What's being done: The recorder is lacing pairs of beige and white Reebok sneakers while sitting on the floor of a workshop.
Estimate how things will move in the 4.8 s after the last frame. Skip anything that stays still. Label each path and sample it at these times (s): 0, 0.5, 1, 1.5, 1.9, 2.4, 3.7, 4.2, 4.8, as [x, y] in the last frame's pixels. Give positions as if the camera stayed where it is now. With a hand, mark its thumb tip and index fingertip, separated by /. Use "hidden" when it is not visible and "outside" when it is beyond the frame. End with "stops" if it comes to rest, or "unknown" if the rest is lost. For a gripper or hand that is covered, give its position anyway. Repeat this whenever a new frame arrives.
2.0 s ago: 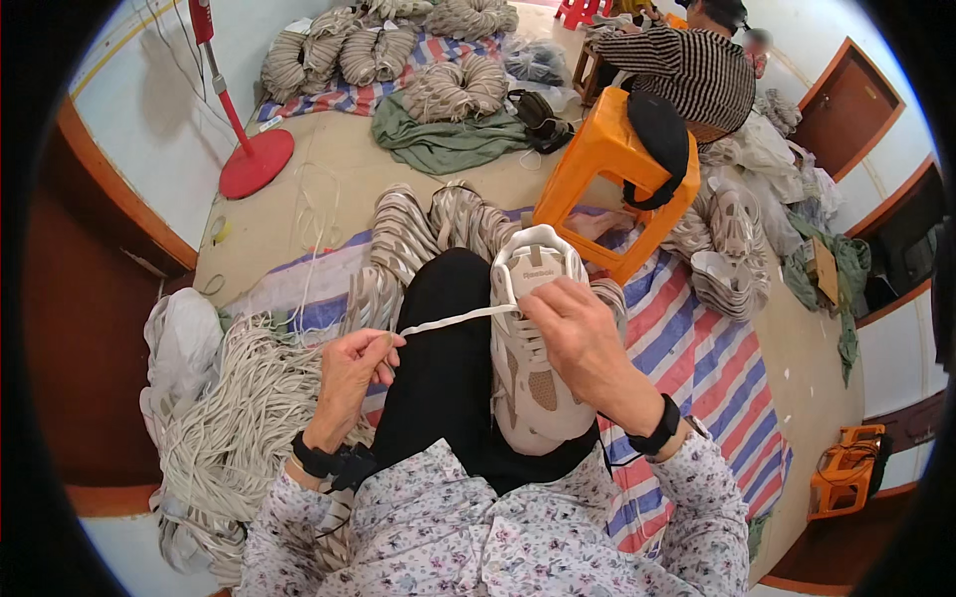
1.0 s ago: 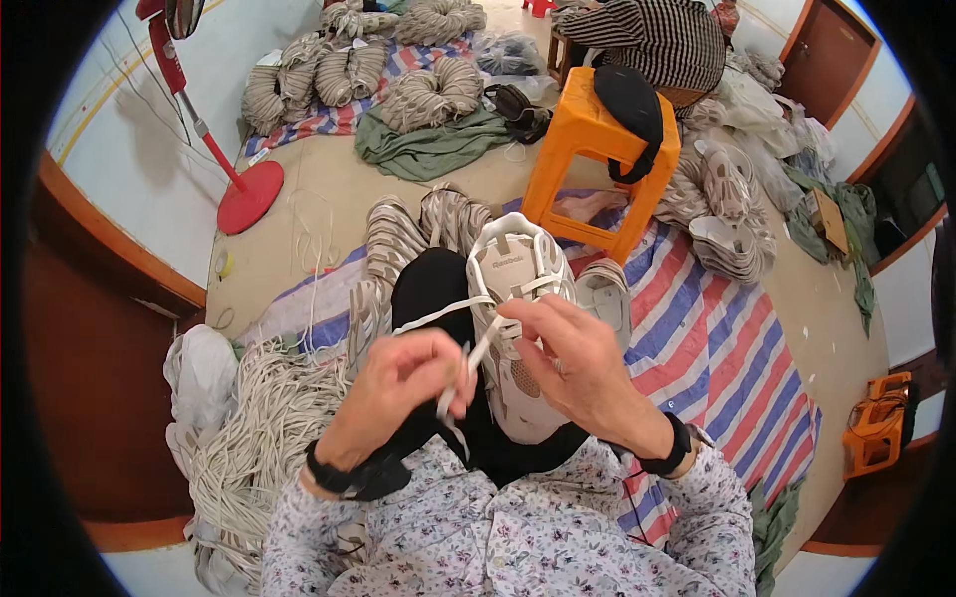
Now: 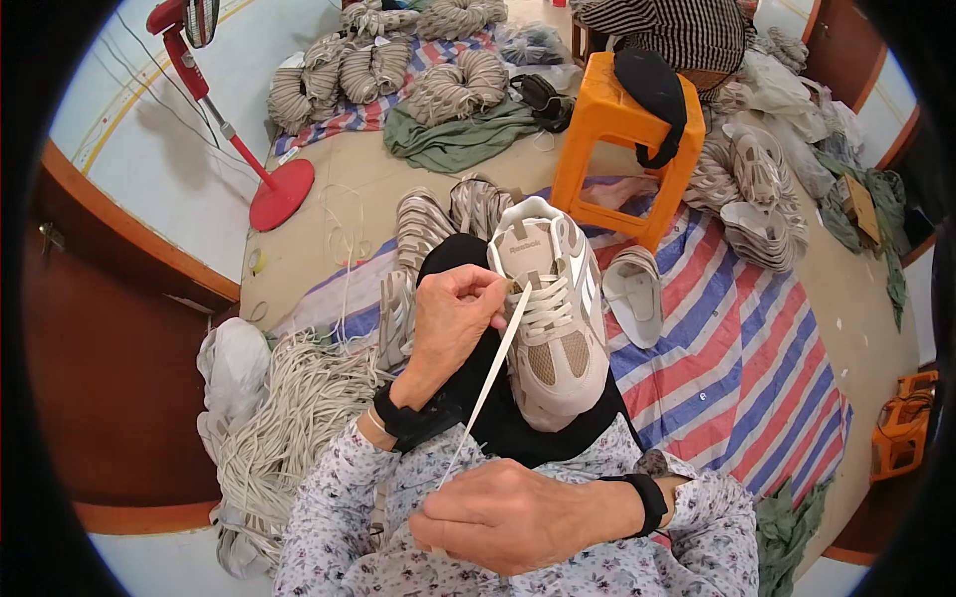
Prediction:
flat off-white shoelace: [521, 303] [522, 304] [528, 302] [537, 297] [532, 300] [530, 304] [533, 288] [542, 291] [541, 294]
left hand: [503, 283]/[507, 288] [510, 286]/[497, 286] [503, 279]/[491, 278] [519, 274]/[513, 281] [519, 273]/[510, 278] [513, 322]/[516, 317] [208, 251]/[199, 235] [515, 302]/[513, 285] [509, 288]/[503, 288]
right hand: [448, 548]/[443, 529] [446, 556]/[444, 541] [453, 550]/[455, 538] [456, 531]/[460, 521] [510, 443]/[483, 416] [555, 289]/[550, 276] [800, 251]/[797, 238] [578, 279]/[572, 262] [565, 277]/[572, 268]

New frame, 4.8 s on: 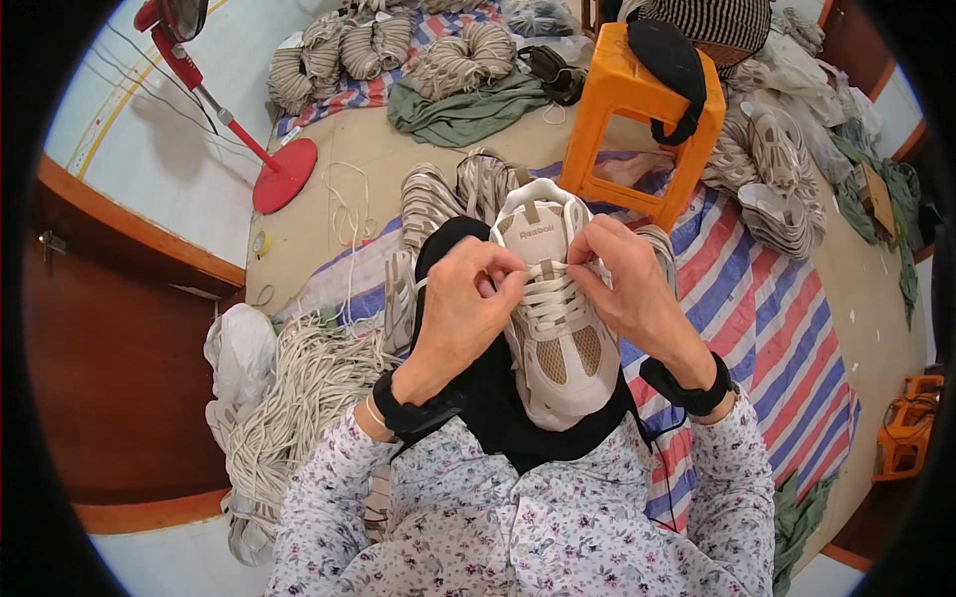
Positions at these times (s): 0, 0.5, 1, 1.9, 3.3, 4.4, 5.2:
flat off-white shoelace: [551, 284] [547, 279] [550, 280] [550, 280] [554, 285] [550, 284] [534, 294]
left hand: [517, 275]/[511, 275] [490, 273]/[488, 289] [442, 291]/[445, 311] [146, 326]/[150, 311] [507, 288]/[500, 317] [508, 283]/[501, 309] [503, 286]/[502, 307]
right hand: [578, 266]/[585, 256] [599, 247]/[597, 243] [619, 248]/[614, 245] [807, 288]/[813, 269] [616, 260]/[605, 262] [602, 257]/[605, 261] [529, 273]/[525, 270]

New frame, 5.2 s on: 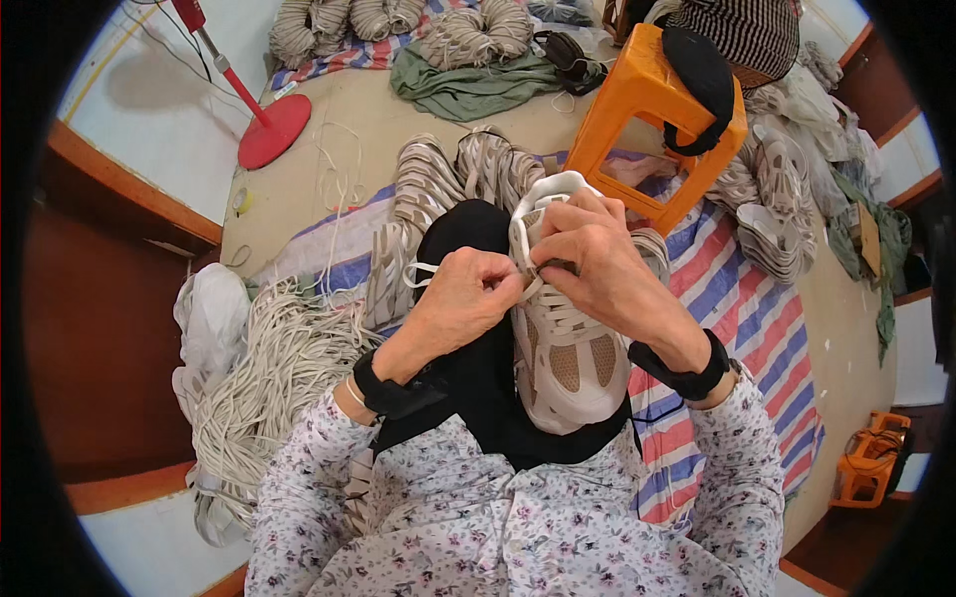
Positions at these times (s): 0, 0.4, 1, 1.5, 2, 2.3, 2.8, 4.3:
flat off-white shoelace: [550, 291] [569, 286] [571, 277] [590, 273] [585, 280] [583, 282] [579, 273] [564, 266]
left hand: [517, 278]/[511, 300] [528, 296]/[522, 288] [515, 289]/[533, 275] [559, 266]/[573, 257] [573, 248]/[576, 238] [576, 254]/[581, 249] [545, 240]/[549, 233] [150, 217]/[150, 221]
right hand: [549, 269]/[545, 265] [589, 232]/[594, 224] [811, 185]/[813, 186] [660, 251]/[655, 245] [607, 278]/[605, 274] [600, 270]/[599, 271] [611, 277]/[620, 269] [614, 286]/[605, 274]

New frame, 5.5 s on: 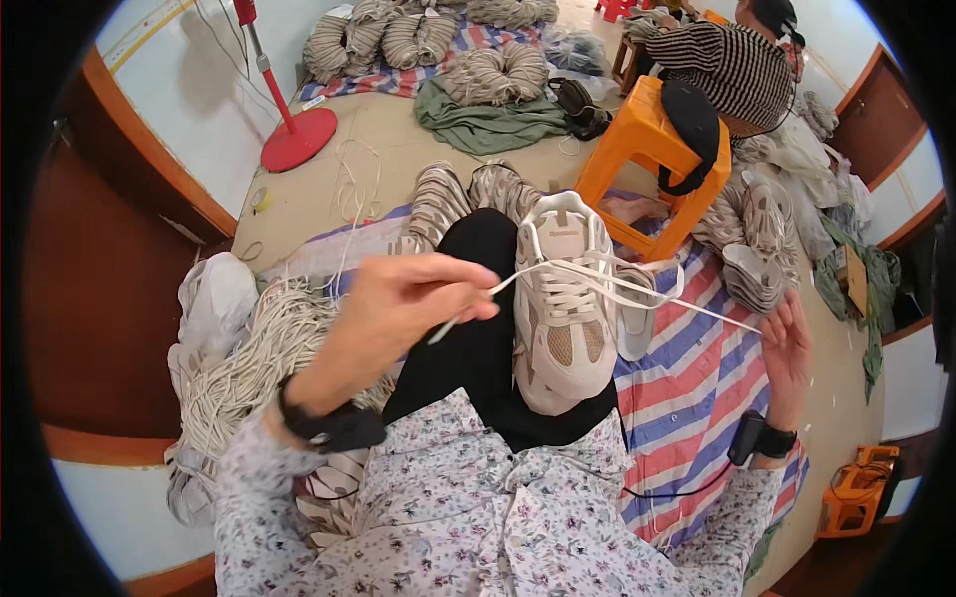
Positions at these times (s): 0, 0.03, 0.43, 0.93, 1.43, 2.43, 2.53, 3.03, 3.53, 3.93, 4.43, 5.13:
beige and white Reebok sneaker upper: [565, 298] [565, 298] [565, 298] [564, 299] [567, 302] [570, 295] [573, 295] [584, 286] stops
flat off-white shoelace: [574, 278] [572, 276] [564, 288] [568, 292] [571, 293] [554, 299] [555, 301] [573, 287] stops
left hand: [453, 293]/[468, 271] [478, 291]/[493, 282] [501, 271]/[514, 270] [514, 266]/[516, 272] [519, 265]/[514, 270] [510, 261]/[504, 266] [515, 264]/[508, 267] [531, 238]/[533, 231] [581, 245]/[581, 240] [580, 253]/[583, 245] stops
right hand: [793, 303]/[783, 288] [798, 311]/[788, 297] [720, 335]/[713, 329] [620, 332]/[618, 328] [608, 341]/[607, 324] [676, 354]/[667, 347] [656, 362]/[648, 357] [629, 265]/[611, 271] [618, 257]/[606, 249] [614, 256]/[619, 247] [607, 267]/[610, 263] [606, 254]/[604, 267]

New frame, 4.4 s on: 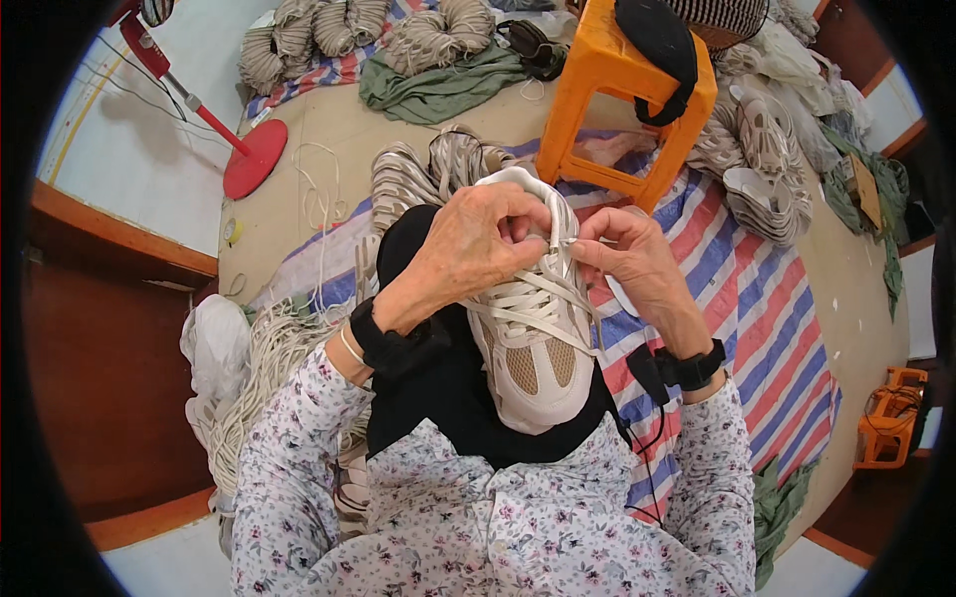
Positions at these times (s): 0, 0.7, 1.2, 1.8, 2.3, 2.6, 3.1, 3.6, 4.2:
beige and white Reebok sneaker upper: [530, 300] [527, 298] [516, 292] [505, 290] [514, 286] [521, 292] [524, 291] [502, 284] [508, 296]
flat off-white shoelace: [533, 288] [533, 290] [505, 284] [516, 284] [528, 277] [531, 279] [532, 279] [510, 278] [499, 291]
left hand: [536, 245]/[539, 230] [536, 241]/[539, 232] [471, 176]/[469, 169] [428, 200]/[428, 193] [308, 232]/[307, 231] [311, 248]/[310, 247] [319, 249]/[318, 248] [370, 253]/[372, 247] [473, 272]/[465, 275]
right hand: [571, 250]/[576, 243] [566, 235]/[568, 250] [532, 292]/[536, 268] [546, 231]/[537, 223] [583, 229]/[565, 220] [580, 260]/[575, 230] [612, 238]/[611, 246] [474, 386]/[447, 357] [505, 269]/[498, 262]

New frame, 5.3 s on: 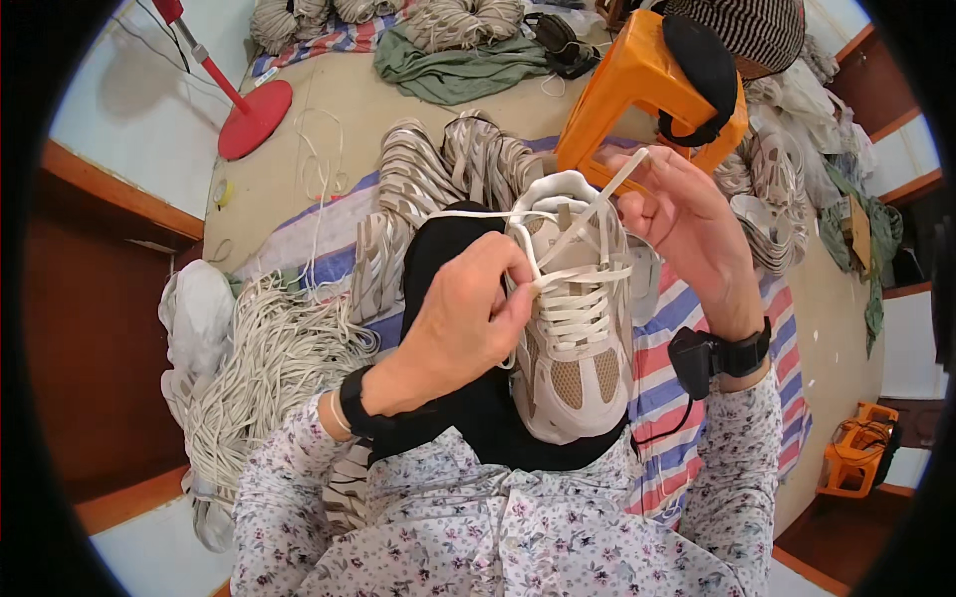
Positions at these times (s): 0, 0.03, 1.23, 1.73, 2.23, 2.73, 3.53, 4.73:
beige and white Reebok sneaker upper: [571, 307] [568, 307] [576, 301] [578, 309] [590, 304] [590, 303] [578, 304] [575, 303]
left hand: [526, 289]/[522, 280] [523, 288]/[519, 278] [538, 229]/[548, 208] [540, 225]/[538, 214] [536, 202]/[532, 201] [536, 203]/[533, 204] [487, 213]/[487, 210] [496, 233]/[500, 217]
right hand: [663, 154]/[646, 161] [662, 148]/[644, 157] [649, 262]/[636, 231] [607, 280]/[609, 267] [617, 248]/[610, 234] [609, 244]/[600, 229] [609, 253]/[605, 232] [605, 233]/[611, 228]

